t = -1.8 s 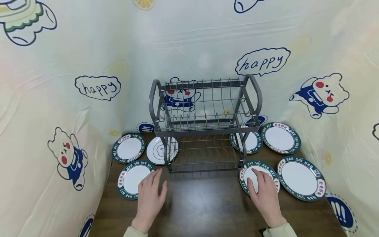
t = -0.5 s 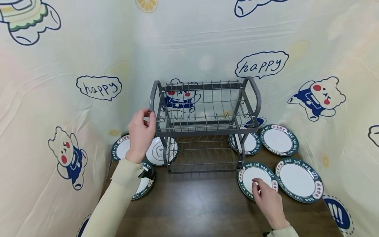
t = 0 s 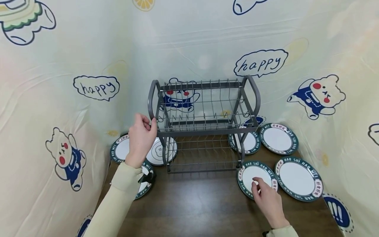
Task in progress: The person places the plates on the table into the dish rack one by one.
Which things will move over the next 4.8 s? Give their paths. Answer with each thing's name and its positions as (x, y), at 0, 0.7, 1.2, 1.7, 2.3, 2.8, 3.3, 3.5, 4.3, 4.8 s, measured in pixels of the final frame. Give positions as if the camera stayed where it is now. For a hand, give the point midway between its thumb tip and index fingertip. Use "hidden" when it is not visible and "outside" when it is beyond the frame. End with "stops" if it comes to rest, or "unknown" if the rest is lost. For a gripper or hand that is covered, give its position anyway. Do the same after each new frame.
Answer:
white plate with green lettered rim: (257, 180) (257, 180) (257, 180) (257, 180) (258, 182) (258, 184) (259, 186) (262, 186) (272, 184) (277, 180)
right hand: (248, 183) (260, 185) (276, 194) (274, 195) (270, 195) (270, 196) (271, 198) (273, 200) (285, 198) (291, 195)

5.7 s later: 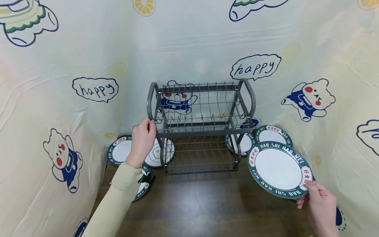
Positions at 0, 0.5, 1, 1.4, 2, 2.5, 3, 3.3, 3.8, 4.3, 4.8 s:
white plate with green lettered rim: (280, 170) (285, 164) (285, 151) (286, 136) (282, 109) (273, 97) (263, 90) (260, 88) (256, 86) (250, 88) (246, 89)
right hand: (299, 183) (307, 175) (309, 161) (310, 145) (307, 116) (296, 101) (283, 92) (278, 88) (271, 84) (263, 86) (258, 86)

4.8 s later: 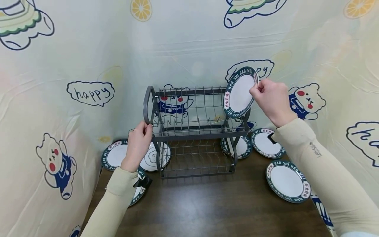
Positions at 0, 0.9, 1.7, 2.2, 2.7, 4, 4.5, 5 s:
right hand: (252, 90) (248, 93) (246, 94) (253, 97) (262, 113) (282, 148) (287, 156) (290, 164)

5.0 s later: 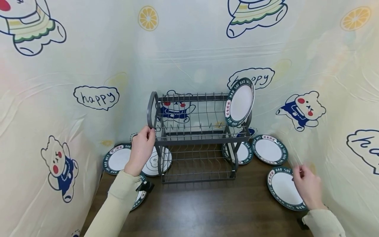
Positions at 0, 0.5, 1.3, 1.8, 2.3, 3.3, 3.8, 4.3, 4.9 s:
right hand: (291, 170) (295, 180) (300, 191) (303, 199) (303, 206) (302, 211) (299, 210) (297, 208) (296, 207)

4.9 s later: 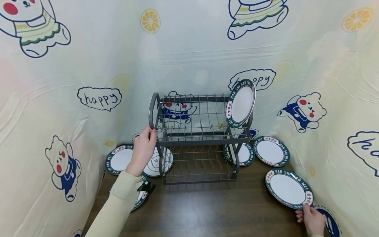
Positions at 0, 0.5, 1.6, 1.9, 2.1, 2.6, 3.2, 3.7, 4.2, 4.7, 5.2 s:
larger white plate with green lettered rim: (289, 189) (286, 188) (285, 174) (285, 171) (285, 169) (288, 165) (289, 159) (293, 154) (299, 148) (301, 141) (303, 133)
right hand: (298, 209) (296, 208) (297, 193) (298, 190) (299, 188) (304, 183) (310, 176) (316, 171) (326, 166) (331, 155) (334, 146)

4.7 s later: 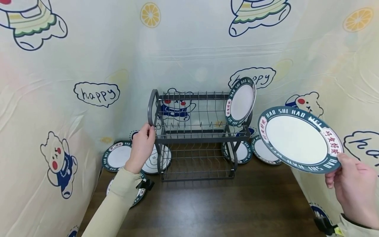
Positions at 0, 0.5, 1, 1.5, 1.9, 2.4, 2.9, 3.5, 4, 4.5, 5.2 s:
larger white plate with green lettered rim: (300, 140) (302, 133) (302, 118) (298, 104) (288, 96) (272, 86) (262, 83) (252, 84) (245, 88) (241, 92) (235, 97)
right hand: (329, 154) (333, 145) (331, 130) (327, 116) (317, 106) (300, 98) (286, 89) (273, 87) (264, 91) (257, 94) (246, 97)

